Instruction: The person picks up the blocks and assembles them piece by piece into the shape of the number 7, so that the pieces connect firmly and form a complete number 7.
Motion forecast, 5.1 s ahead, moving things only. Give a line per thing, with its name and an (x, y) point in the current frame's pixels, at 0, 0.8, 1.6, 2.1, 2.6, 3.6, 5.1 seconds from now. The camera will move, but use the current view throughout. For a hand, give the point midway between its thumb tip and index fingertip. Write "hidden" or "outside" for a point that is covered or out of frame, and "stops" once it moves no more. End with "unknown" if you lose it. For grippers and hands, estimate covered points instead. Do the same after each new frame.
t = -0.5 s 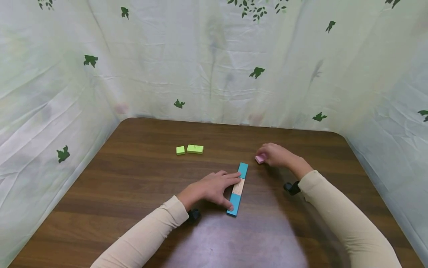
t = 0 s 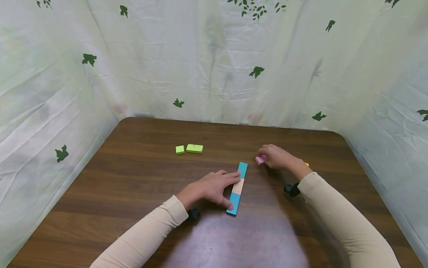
long yellow block: hidden (313, 186) (312, 187) (316, 189) (313, 179) (279, 143) (249, 152)
right hand: (254, 158) (289, 158) (302, 180) (305, 184) (304, 178) (272, 143) (244, 150)

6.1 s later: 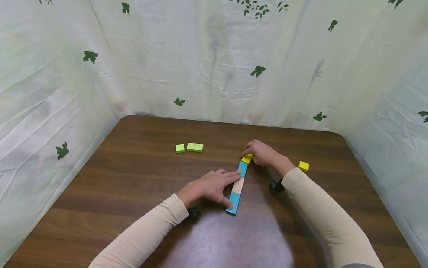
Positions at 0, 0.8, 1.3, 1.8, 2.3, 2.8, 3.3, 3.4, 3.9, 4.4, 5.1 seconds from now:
small yellow square block: (304, 166) (304, 166) (304, 166) (304, 166) (304, 166) (304, 166) (304, 166) (304, 166) (304, 166) (303, 166) (296, 151)
right hand: (241, 155) (239, 155) (240, 155) (240, 155) (262, 149) (284, 152) (289, 159) (291, 161) (293, 166) (296, 165) (288, 150)

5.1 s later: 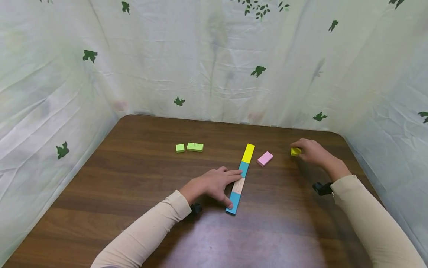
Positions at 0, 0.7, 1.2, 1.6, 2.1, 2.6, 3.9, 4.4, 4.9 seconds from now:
small yellow square block: (296, 151) (274, 141) (260, 141) (255, 142) (252, 141) stops
right hand: (287, 150) (267, 139) (254, 139) (249, 141) (246, 140) (245, 140) (245, 141) (248, 139) (264, 149)

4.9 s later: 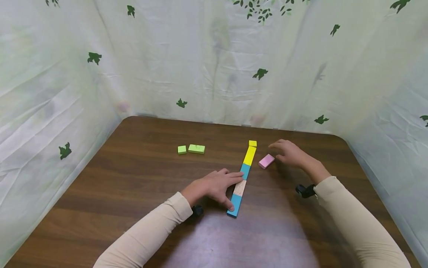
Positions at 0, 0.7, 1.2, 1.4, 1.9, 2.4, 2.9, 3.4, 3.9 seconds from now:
pink rectangular block: (266, 161) (266, 162) (265, 163) (265, 163) (264, 164) (265, 164) (269, 158) (264, 146) (248, 138)
right hand: (266, 151) (262, 160) (258, 164) (256, 164) (255, 165) (255, 166) (259, 159) (254, 146) (238, 138)

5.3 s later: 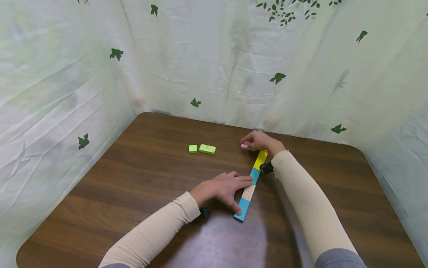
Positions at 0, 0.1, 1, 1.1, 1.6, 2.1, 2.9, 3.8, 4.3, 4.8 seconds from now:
right hand: (237, 145) (238, 144) (242, 145) (242, 145) (244, 144) (258, 143) (251, 145) (258, 146) stops

